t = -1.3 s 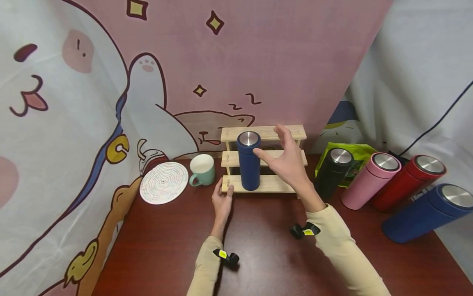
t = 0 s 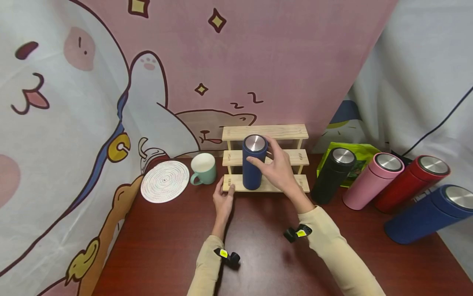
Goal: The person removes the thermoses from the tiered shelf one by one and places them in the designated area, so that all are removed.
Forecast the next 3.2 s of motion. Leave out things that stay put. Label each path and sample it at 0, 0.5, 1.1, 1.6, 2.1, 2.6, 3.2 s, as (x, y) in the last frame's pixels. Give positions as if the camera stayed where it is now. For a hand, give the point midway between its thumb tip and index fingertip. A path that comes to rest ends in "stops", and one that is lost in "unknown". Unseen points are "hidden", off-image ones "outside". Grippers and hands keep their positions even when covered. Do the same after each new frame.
small navy blue thermos with steel lid: (253, 163) (261, 167) (273, 173) (287, 181) (304, 190) (325, 198) hidden
right hand: (259, 147) (267, 154) (280, 163) (298, 170) (316, 177) (340, 184) unknown

